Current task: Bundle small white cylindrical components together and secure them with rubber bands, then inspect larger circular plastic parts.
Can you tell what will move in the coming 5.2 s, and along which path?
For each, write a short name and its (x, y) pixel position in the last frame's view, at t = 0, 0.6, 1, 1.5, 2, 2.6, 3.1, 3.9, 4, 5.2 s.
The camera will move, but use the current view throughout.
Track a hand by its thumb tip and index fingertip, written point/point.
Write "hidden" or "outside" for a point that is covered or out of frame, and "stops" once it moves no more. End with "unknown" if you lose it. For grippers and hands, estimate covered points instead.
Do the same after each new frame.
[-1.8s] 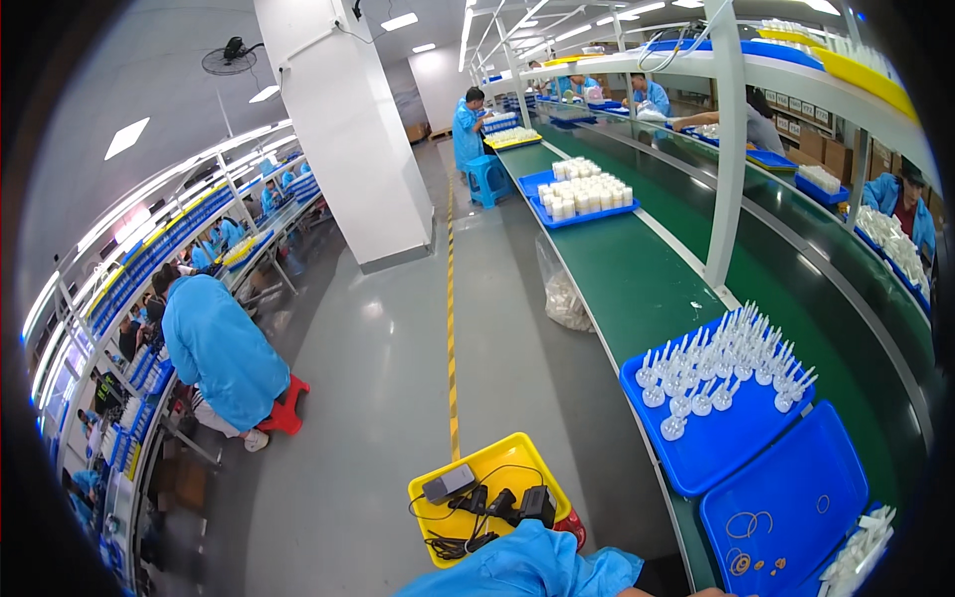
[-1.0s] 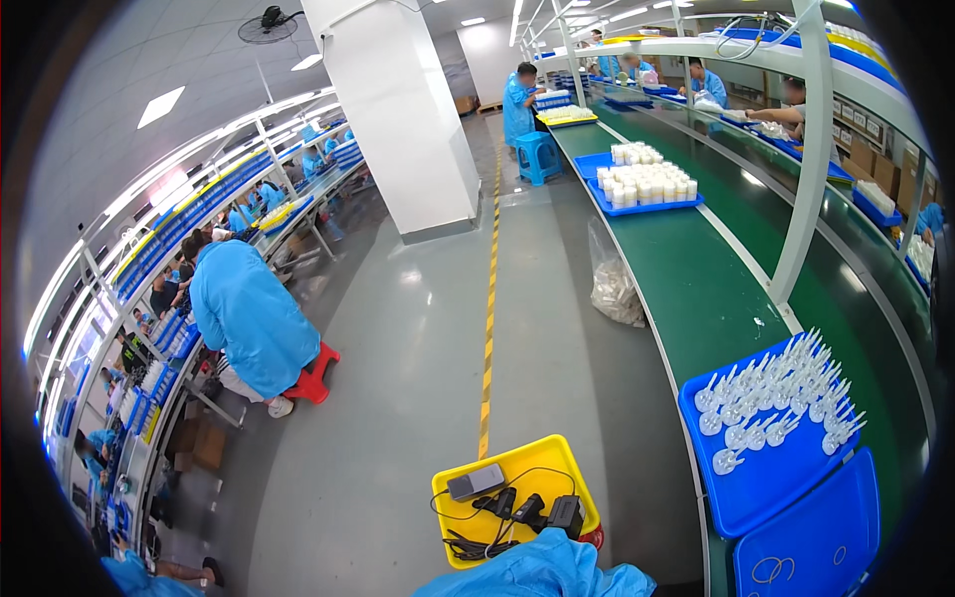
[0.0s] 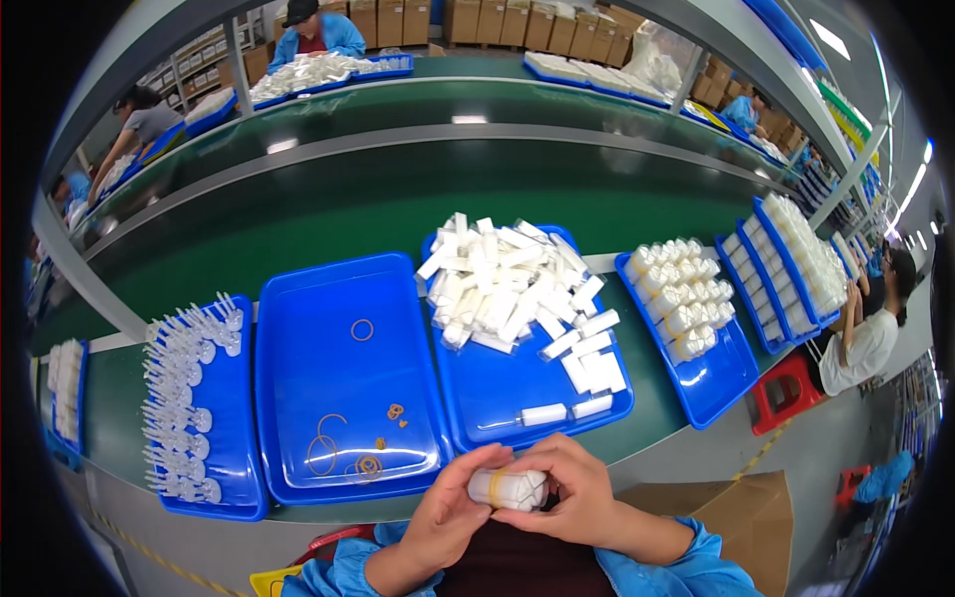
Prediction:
bundle of white tubes: (509, 488) (743, 342) (734, 333) (709, 335) stops
clear pronged plastic holder: (201, 490) hidden hidden hidden hidden (208, 431) (444, 484) (468, 493) (468, 495) (474, 481)
small white tube: (543, 413) (543, 413) (543, 413) (543, 413) (543, 413) (530, 392) (506, 418) (524, 462) (527, 466) (501, 472)
small white tube: hidden hidden hidden hidden hidden hidden (556, 339) (556, 339) (556, 339) (516, 418)
yellow rubber band: (494, 487) (701, 371) hidden hidden hidden hidden hidden hidden hidden hidden
left hand: (500, 512)/(492, 445) (481, 542)/(481, 473) (345, 488)/(350, 468) (311, 495)/(305, 474) (214, 438)/(205, 419) (219, 447)/(214, 436) (464, 512)/(463, 500) (476, 518)/(472, 510) (477, 519)/(472, 511) (481, 511)/(483, 502)
right hand: (501, 511)/(510, 468) (695, 386)/(728, 364) (711, 349)/(728, 331) (705, 356)/(719, 320) (728, 359)/(732, 316) (543, 406)/(532, 384) (517, 409)/(504, 365) (544, 455)/(528, 417) (544, 458)/(528, 421) (527, 405)/(504, 373)

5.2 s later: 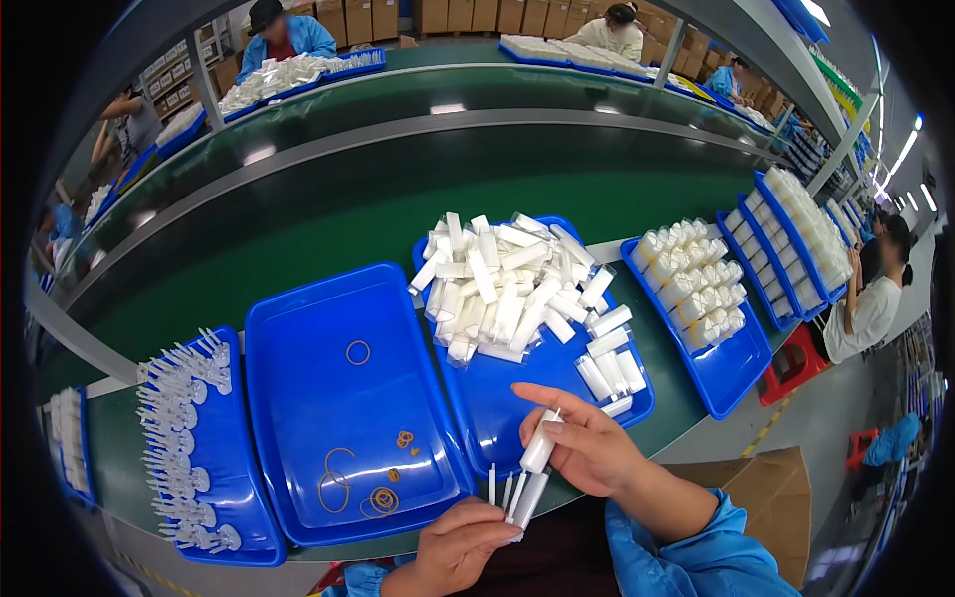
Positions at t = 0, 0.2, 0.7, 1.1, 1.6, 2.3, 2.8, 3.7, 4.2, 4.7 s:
clear pronged plastic holder: (506, 524) (507, 524) (520, 537) (519, 554) (501, 524) (515, 535) (522, 541) (504, 523) (488, 531) (501, 537)
small white tube: (528, 498) (529, 499) (536, 529) hidden hidden hidden hidden hidden hidden hidden
small white tube: (540, 442) (542, 446) (560, 486) (547, 527) (519, 492) (538, 506) hidden hidden hidden hidden
small white tube: (592, 378) (592, 378) (592, 378) (592, 378) (586, 373) (541, 443) (561, 484) (524, 491) (506, 499) hidden
small white tube: hidden hidden (612, 374) (612, 374) (612, 374) (612, 374) (612, 374) (566, 378) (543, 379) (529, 451)
left hand: (510, 538)/(513, 530) (510, 535)/(517, 525) (514, 553)/(523, 552) (513, 554)/(506, 542) (511, 534)/(498, 524) (516, 549)/(520, 543) (519, 560)/(529, 556) (512, 534)/(491, 524) (504, 546)/(496, 535) (515, 554)/(519, 542)
right hand: (550, 426)/(520, 390) (550, 428)/(519, 393) (565, 467)/(536, 432) (548, 517)/(520, 478) (584, 387)/(585, 358) (539, 431)/(515, 397) (557, 474)/(531, 435) (573, 425)/(578, 376) (551, 391)/(535, 374) (529, 436)/(500, 405)

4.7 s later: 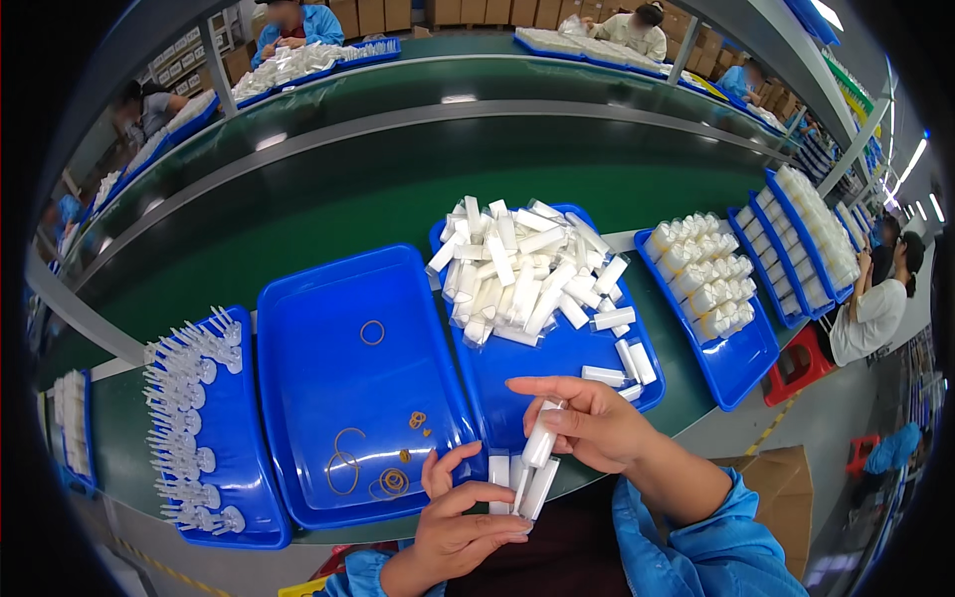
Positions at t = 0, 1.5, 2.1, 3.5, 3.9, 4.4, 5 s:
clear pronged plastic holder: (512, 521) (495, 565) (409, 566) (448, 509) (448, 544) (527, 512) (752, 311)
small white tube: (543, 433) (506, 536) hidden hidden hidden hidden hidden
yellow rubber band: (392, 482) (392, 482) (390, 487) hidden (499, 526) (528, 510) hidden
left hand: (526, 539)/(530, 525) (517, 575)/(501, 570) (451, 594)/(440, 561) (465, 512)/(381, 438) (490, 529)/(381, 466) (517, 537)/(518, 494) (236, 514)/(216, 497)
right hand: (543, 418)/(514, 386) (507, 534)/(474, 500) (400, 493)/(387, 483) (505, 570)/(448, 526) (555, 519)/(502, 494) (539, 530)/(532, 494) (750, 303)/(762, 300)

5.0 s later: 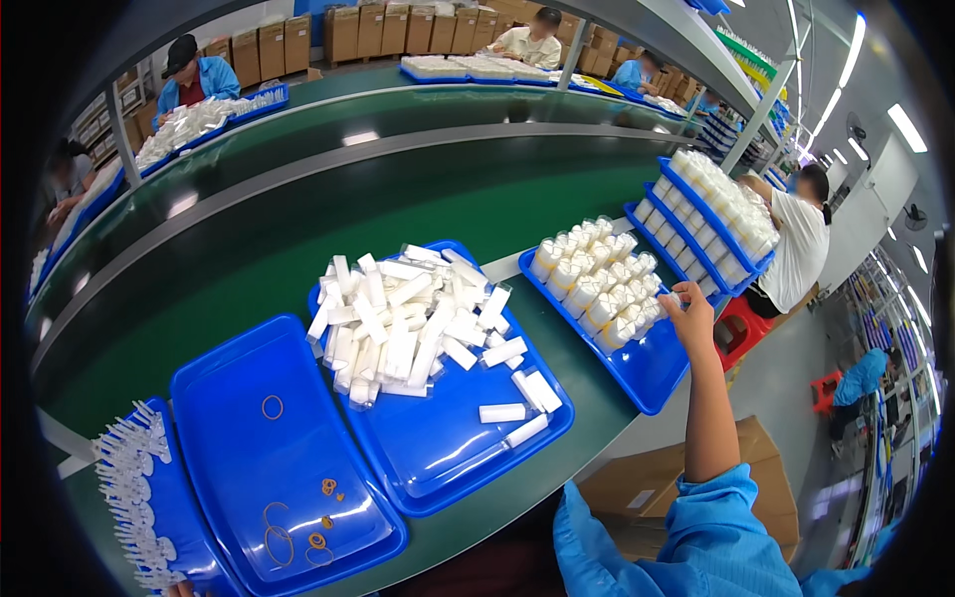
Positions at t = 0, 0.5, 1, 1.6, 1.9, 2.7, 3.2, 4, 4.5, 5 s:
clear pronged plastic holder: hidden (174, 592) (288, 574) (410, 569) (416, 575) (437, 571) (446, 578) (423, 570) (434, 561) (438, 568)
small white tube: (501, 413) (501, 413) (461, 415) (443, 480) (437, 490) (471, 518) (464, 556) (441, 543) (451, 541) hidden
small white tube: (525, 431) (525, 431) (525, 431) (525, 431) (525, 431) (525, 431) (525, 431) (443, 473) (456, 498) (452, 542)
left hand: (207, 594)/(186, 581) outside (305, 585)/(284, 574) (418, 576)/(415, 568) (422, 579)/(425, 577) (448, 589)/(455, 589) (449, 580)/(437, 569) (442, 577)/(445, 572) (447, 572)/(453, 561) (448, 576)/(432, 566)
right hand: (663, 298)/(676, 292) (548, 401)/(548, 375) (475, 414)/(463, 402) (445, 464)/(427, 414) (443, 464)/(413, 428) (475, 515)/(445, 468) (467, 558)/(437, 515) (438, 463)/(416, 430) (454, 494)/(427, 453) (469, 524)/(440, 486)

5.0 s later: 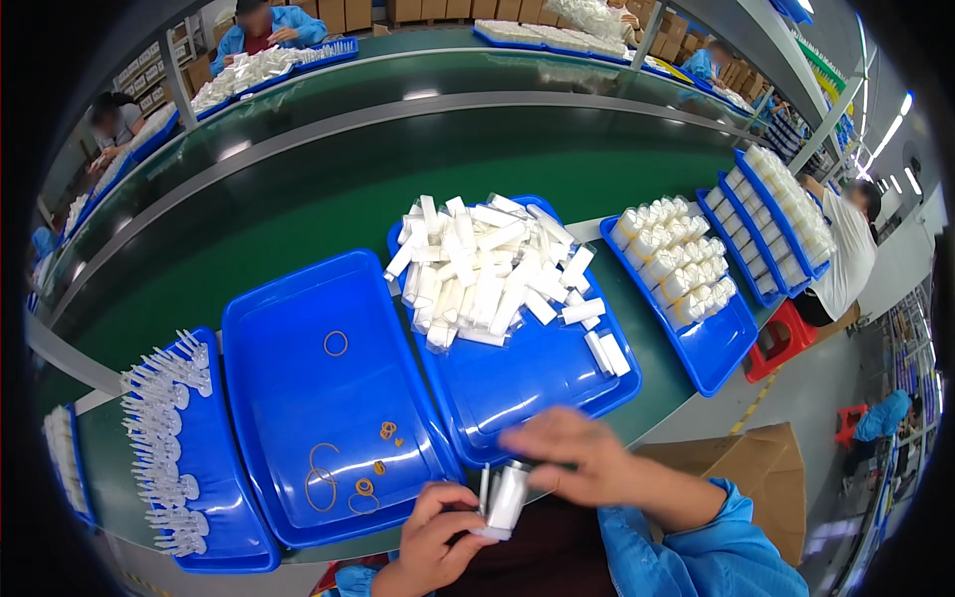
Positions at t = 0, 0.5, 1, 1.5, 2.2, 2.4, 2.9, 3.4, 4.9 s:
clear pronged plastic holder: (492, 524) (488, 535) (489, 525) (491, 521) (496, 537) (495, 533) (478, 517) (480, 526) (407, 593)
small white tube: (598, 352) (554, 402) (518, 437) (524, 444) (532, 488) (532, 484) (492, 481) (500, 493) hidden
small white tube: (583, 310) (583, 310) (583, 310) (583, 310) (583, 310) (583, 310) (583, 310) (543, 385) hidden
left hand: (495, 535)/(482, 523) (493, 550)/(482, 535) (494, 535)/(494, 528) (496, 538)/(501, 530) (505, 550)/(489, 527) (502, 544)/(483, 525) (487, 531)/(468, 515) (495, 545)/(487, 532) outside/(452, 540)
right hand: (530, 480)/(510, 437) (548, 413)/(533, 388) (521, 439)/(497, 426) (525, 437)/(499, 410) (529, 493)/(522, 480) (527, 493)/(520, 480) (538, 442)/(520, 390) (535, 396)/(526, 342) outside

